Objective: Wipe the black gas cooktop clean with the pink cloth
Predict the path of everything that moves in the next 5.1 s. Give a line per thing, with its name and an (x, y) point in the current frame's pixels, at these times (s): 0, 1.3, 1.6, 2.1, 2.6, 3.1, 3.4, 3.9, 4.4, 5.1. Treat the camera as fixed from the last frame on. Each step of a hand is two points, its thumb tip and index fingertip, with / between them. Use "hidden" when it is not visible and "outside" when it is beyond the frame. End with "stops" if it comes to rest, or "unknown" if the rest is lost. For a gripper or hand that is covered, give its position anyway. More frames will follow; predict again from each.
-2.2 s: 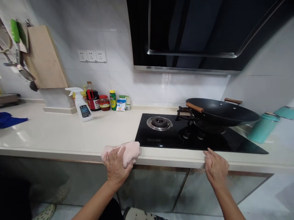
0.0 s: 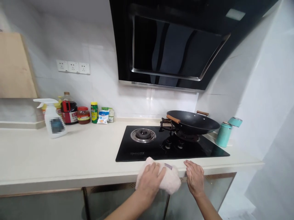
pink cloth: (159, 176) (143, 178) (157, 176) (148, 179) (147, 178) (206, 172) (209, 173) (137, 180) (189, 173) (202, 154)
left hand: (159, 178)/(164, 168) (142, 179)/(148, 167) (160, 176)/(162, 166) (125, 160)/(126, 154) (123, 160)/(122, 158) stops
right hand: (188, 169)/(184, 163) (188, 167)/(184, 163) (167, 183)/(164, 171) (138, 189)/(141, 168) (141, 184)/(140, 171) (208, 177)/(204, 163) (208, 177)/(206, 163) (123, 189)/(128, 169) (185, 170)/(187, 163) (192, 145)/(193, 143)

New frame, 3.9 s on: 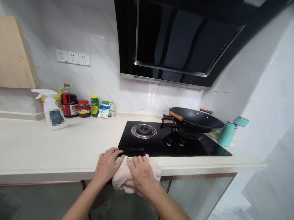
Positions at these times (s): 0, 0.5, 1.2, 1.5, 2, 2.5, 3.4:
pink cloth: (136, 175) (189, 171) (204, 153) (198, 158) (141, 157) (173, 162) (153, 157)
right hand: (122, 183)/(128, 163) (185, 168)/(187, 161) (193, 143)/(194, 141) (186, 152)/(189, 149) (127, 156)/(126, 151) (167, 156)/(165, 151) (141, 157)/(138, 149)

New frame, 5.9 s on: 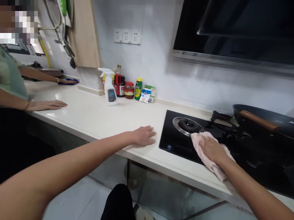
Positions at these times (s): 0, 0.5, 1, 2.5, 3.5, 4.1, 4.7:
pink cloth: (211, 153) hidden hidden (175, 142) (150, 114) (146, 137) (147, 139)
left hand: (156, 141)/(157, 134) (137, 142)/(141, 132) (136, 144)/(142, 131) (137, 142)/(140, 133) (136, 143)/(141, 131) (134, 137)/(138, 123) (160, 150)/(159, 136)

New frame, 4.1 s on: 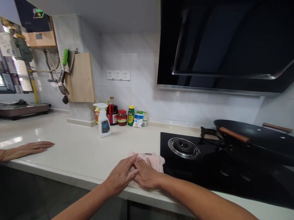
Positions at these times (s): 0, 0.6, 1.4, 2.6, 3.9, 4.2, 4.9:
pink cloth: (147, 168) (148, 170) (154, 140) (113, 165) (149, 193) (175, 197) (200, 203)
left hand: (135, 170)/(138, 154) (164, 181)/(160, 164) (162, 142)/(161, 139) (122, 163)/(120, 158) (164, 196)/(163, 181) (200, 214)/(192, 193) outside/(219, 212)
right hand: (131, 175)/(128, 159) (219, 186)/(212, 181) outside/(214, 181) outside/(214, 183) (226, 209)/(214, 182) (231, 192)/(217, 178) (234, 189)/(218, 179)

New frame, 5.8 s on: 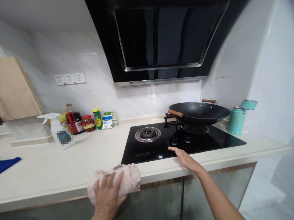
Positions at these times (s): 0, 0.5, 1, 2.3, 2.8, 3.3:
pink cloth: (115, 182) (168, 172) (167, 173) (151, 177) (159, 153) (158, 152)
left hand: (117, 191)/(121, 174) (175, 176)/(180, 164) (175, 174)/(176, 162) (110, 165)/(109, 159) stops
right hand: (175, 149)/(168, 149) (176, 149)/(168, 148) (182, 156)/(176, 154) (141, 179)/(147, 172) (149, 151)/(149, 143) (146, 149)/(147, 145)

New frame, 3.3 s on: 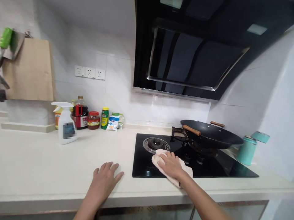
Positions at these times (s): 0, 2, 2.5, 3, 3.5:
pink cloth: (171, 167) hidden hidden (179, 149) (173, 161)

